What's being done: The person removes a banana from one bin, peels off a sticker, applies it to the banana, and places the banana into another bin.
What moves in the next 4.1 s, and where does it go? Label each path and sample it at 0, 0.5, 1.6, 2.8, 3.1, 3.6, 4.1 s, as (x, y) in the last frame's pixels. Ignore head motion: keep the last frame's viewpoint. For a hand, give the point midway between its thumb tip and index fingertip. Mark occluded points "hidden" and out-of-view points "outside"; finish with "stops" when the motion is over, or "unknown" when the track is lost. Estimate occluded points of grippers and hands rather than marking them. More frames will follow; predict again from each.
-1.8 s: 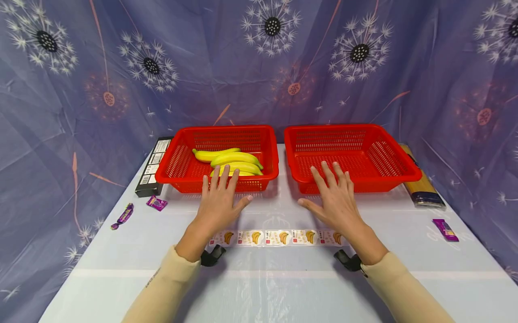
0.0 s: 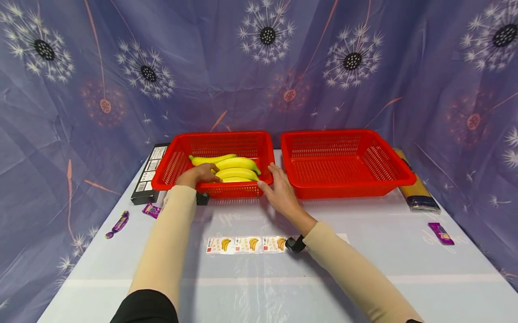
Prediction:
yellow banana: (236, 173) (236, 170) (211, 168) (268, 213) stops
left hand: (219, 176) (221, 169) (188, 175) (251, 218) (253, 216) (280, 230) (312, 243)
right hand: (264, 173) (264, 175) (264, 175) (264, 175) (265, 176) (299, 208) (336, 240)

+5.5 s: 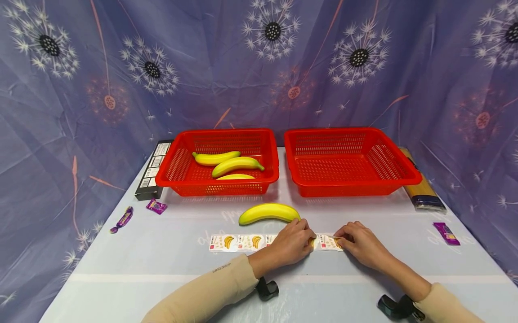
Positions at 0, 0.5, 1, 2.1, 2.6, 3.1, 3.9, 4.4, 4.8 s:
white sticker with banana picture: (330, 242) (333, 244) (327, 238) (282, 217) (275, 209) (273, 208) (275, 212) stops
left hand: (314, 245) (314, 245) (312, 236) (276, 219) (266, 210) (264, 209) (266, 212) (271, 217) (275, 218)
right hand: (339, 243) (344, 246) (338, 239) (291, 222) (285, 213) (283, 210) (286, 211) (285, 217) (286, 217)

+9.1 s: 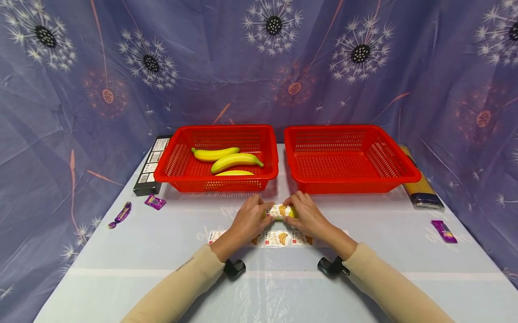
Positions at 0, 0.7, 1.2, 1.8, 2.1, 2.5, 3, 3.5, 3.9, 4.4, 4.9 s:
left hand: (274, 213) (277, 212) (271, 211) (273, 212) (277, 212) (276, 212) (272, 213) (261, 215) (258, 217) stops
right hand: (286, 214) (286, 215) (286, 214) (286, 214) (286, 214) (286, 214) (286, 215) (285, 214) (285, 215) (331, 196) (364, 182)

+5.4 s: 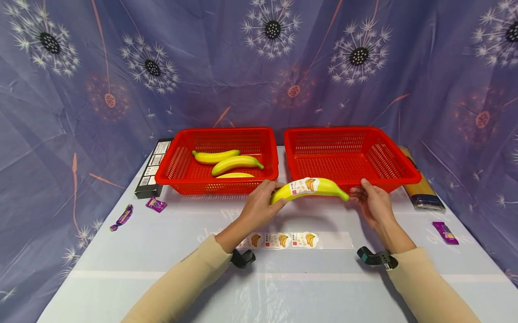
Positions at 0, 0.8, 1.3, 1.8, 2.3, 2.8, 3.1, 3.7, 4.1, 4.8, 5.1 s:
yellow banana: (306, 188) (335, 165) (326, 176) stops
white sticker with banana picture: (305, 186) (335, 164) (330, 176) stops
left hand: (285, 194) (320, 167) (318, 175) (318, 174) (311, 162) (244, 155) (224, 160) (218, 175) (218, 178) (224, 170) (222, 163)
right hand: (362, 183) (362, 187) (362, 187) (362, 186) (337, 195) (288, 180) (273, 171) (266, 169) (265, 169) unknown

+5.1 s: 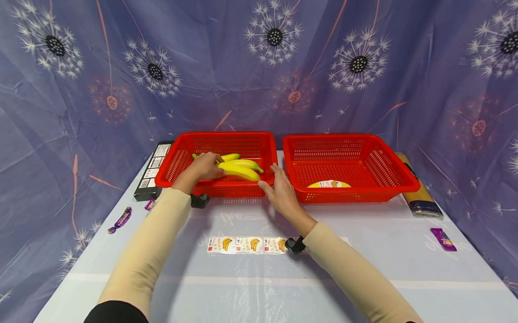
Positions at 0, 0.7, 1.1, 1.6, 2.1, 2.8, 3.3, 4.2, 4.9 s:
yellow banana: (234, 170) (226, 167) (231, 203) (258, 217) (274, 216) stops
left hand: (223, 167) (207, 178) (212, 213) (240, 222) (261, 219) (261, 215) (279, 238) (284, 250) (284, 256)

